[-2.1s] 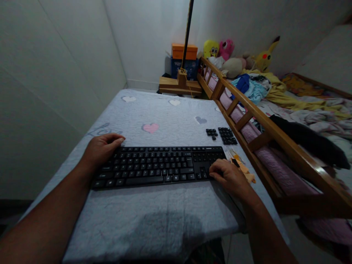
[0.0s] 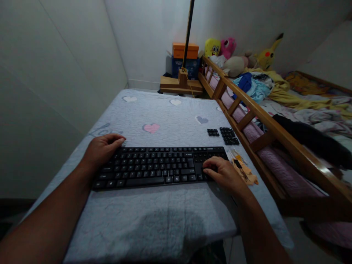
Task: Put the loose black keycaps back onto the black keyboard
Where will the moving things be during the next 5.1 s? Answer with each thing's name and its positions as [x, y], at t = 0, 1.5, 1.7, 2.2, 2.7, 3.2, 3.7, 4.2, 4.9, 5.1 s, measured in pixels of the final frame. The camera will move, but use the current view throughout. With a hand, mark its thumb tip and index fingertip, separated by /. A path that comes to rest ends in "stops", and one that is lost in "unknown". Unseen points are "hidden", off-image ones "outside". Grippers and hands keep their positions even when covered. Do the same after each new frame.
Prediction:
right hand: [206, 170]/[204, 171] [206, 166]/[204, 171] [207, 168]/[205, 170] [207, 168]/[205, 172] [206, 168]/[205, 173] [206, 169]/[205, 173] [207, 168]/[207, 170] [217, 148]/[213, 149] [212, 135]/[210, 133] [212, 135]/[210, 133]

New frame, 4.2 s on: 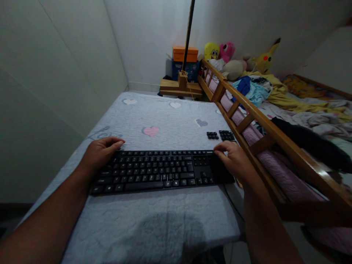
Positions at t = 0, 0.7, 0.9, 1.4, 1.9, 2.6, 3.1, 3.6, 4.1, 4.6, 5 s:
black keycap: [210, 137] [210, 137] [210, 137] [208, 138] [206, 143] [198, 162] stops
right hand: [216, 151]/[213, 153] [212, 138]/[209, 136] [211, 138]/[209, 136] [210, 139]/[208, 136] [207, 146]/[207, 144] [199, 165]/[199, 163] [198, 163]/[196, 164] [197, 163]/[196, 164] [198, 162]/[196, 164] [198, 161]/[197, 163] [198, 161]/[199, 164]

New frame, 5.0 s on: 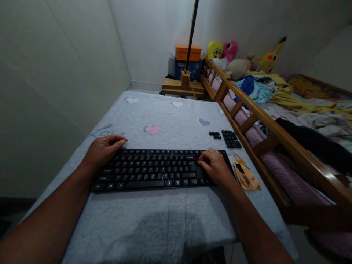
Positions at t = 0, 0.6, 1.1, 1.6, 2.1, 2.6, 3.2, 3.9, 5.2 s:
black keycap: [216, 137] [216, 137] [216, 137] [215, 137] [205, 159] stops
right hand: [200, 161]/[201, 164] [221, 139]/[217, 139] [217, 136]/[217, 135] [216, 137]/[216, 138] [208, 160]/[205, 162] [205, 161]/[203, 165] [205, 159]/[204, 163] [206, 162]/[205, 164] [205, 162]/[205, 164]

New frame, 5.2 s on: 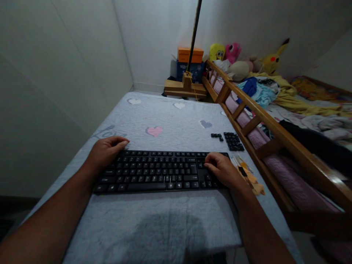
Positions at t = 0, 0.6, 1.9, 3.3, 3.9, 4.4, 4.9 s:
black keycap: [221, 139] [221, 139] [212, 164] stops
right hand: [206, 164]/[207, 166] [225, 137]/[223, 137] [213, 166]/[212, 164] [212, 165]/[211, 167] [212, 164]/[212, 166] [219, 136]/[217, 134] [213, 136]/[211, 135]

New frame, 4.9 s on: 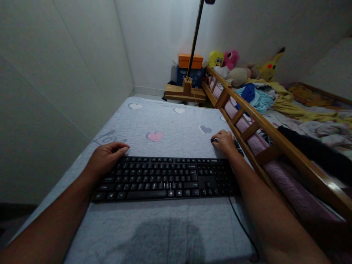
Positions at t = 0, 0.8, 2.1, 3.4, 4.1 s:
black keycap: [213, 140] [201, 165] stops
right hand: [213, 142]/[211, 140] [204, 167]/[200, 166] [202, 166]/[199, 168] stops

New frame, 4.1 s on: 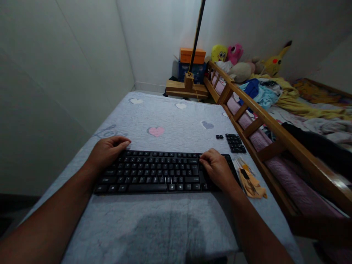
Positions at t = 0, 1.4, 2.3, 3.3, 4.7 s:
black keycap: [218, 136] [218, 136] [218, 136] [217, 137] [207, 159]
right hand: [202, 160]/[200, 164] [203, 160]/[203, 163] [221, 137]/[218, 134] [218, 139]/[216, 139] [209, 160]/[206, 162]

